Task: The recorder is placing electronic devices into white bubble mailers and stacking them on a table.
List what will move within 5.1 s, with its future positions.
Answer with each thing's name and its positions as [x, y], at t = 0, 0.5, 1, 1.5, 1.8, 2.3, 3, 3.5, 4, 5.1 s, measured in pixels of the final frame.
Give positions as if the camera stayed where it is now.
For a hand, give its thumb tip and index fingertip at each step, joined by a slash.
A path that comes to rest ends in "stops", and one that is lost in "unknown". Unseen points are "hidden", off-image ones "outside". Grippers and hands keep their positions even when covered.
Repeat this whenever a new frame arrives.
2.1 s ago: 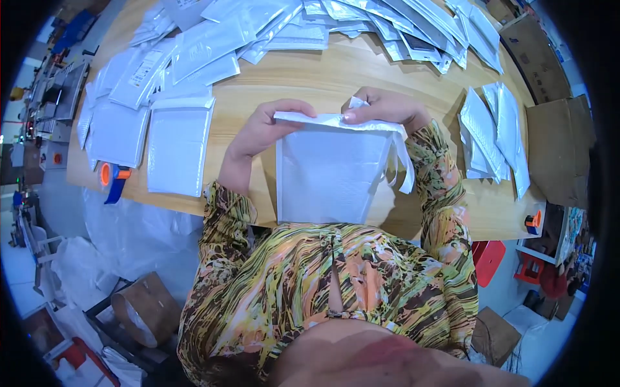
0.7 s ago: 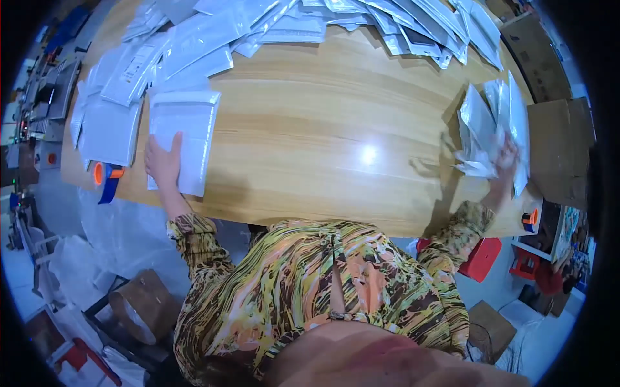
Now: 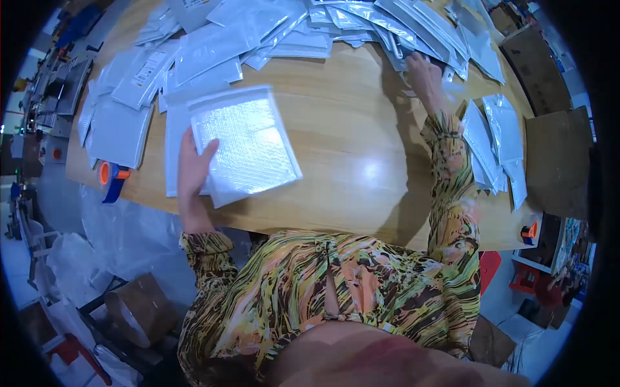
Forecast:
white bubble mailer: [242, 145] [284, 157] [288, 152] [293, 166] [317, 173] [326, 174] [319, 171] [324, 169] [335, 177] [499, 129]
white bubble mailer: [178, 145] [178, 145] [178, 145] [178, 145] [178, 145] [178, 145] [178, 145] [178, 145] [178, 145] [201, 150]
black device in labeled plastic pouch: [418, 60] [383, 121] [379, 125] [394, 85] [362, 65] [346, 103] hidden hidden hidden hidden
bunch of white adhesive backing strips: [430, 85] [414, 147] [402, 119] [455, 111] [408, 102] [392, 121] [388, 144] [356, 117] [394, 151] [490, 159]
left hand: [215, 144]/[199, 129] [279, 158]/[272, 129] [299, 136]/[291, 107] [310, 135]/[304, 115] [336, 150]/[334, 137] [345, 129]/[341, 128] [300, 120]/[303, 127] [297, 122]/[300, 131] [304, 130]/[311, 123] [220, 135]/[204, 126]
right hand: [408, 69]/[410, 62] [386, 115]/[387, 112] [387, 97]/[396, 82] [447, 66]/[444, 63] [418, 52]/[416, 46] [377, 79]/[367, 74] [332, 113]/[333, 102] [368, 64]/[356, 63] [361, 94]/[355, 103] [524, 139]/[529, 139]

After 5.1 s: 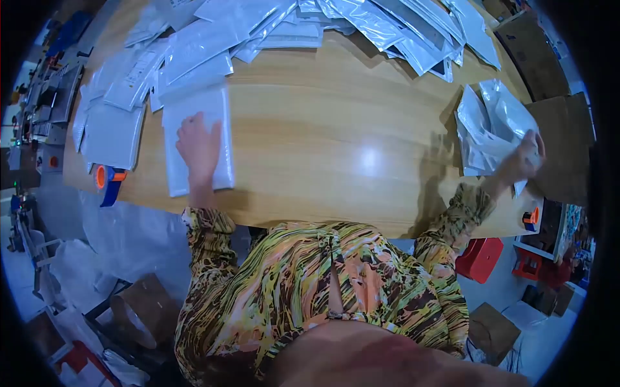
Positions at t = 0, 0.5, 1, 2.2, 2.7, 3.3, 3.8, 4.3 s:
white bubble mailer: [198, 140] [290, 153] [303, 158] [329, 168] [330, 164] [324, 162] [324, 159] [328, 169]
black device in white plastic pouch: [368, 21] [371, 17] [381, 18] [391, 79] [346, 112] hidden hidden hidden
bunch of white adhesive backing strips: [494, 152] [402, 63] [426, 83] [458, 96] [404, 140] [390, 144] [383, 95] [402, 134]
left hand: [218, 125]/[202, 117] [304, 143]/[297, 122] [315, 124]/[305, 99] [351, 130]/[346, 125] [346, 131]/[345, 131] [303, 118]/[305, 120] [301, 114]/[304, 117] [301, 118]/[304, 110]
right hand: [529, 132]/[533, 132] [386, 48]/[386, 34] [445, 32]/[442, 35] [425, 30]/[418, 32] [362, 109]/[355, 96] [336, 115]/[339, 112] [385, 39]/[366, 36] [376, 77]/[372, 90]

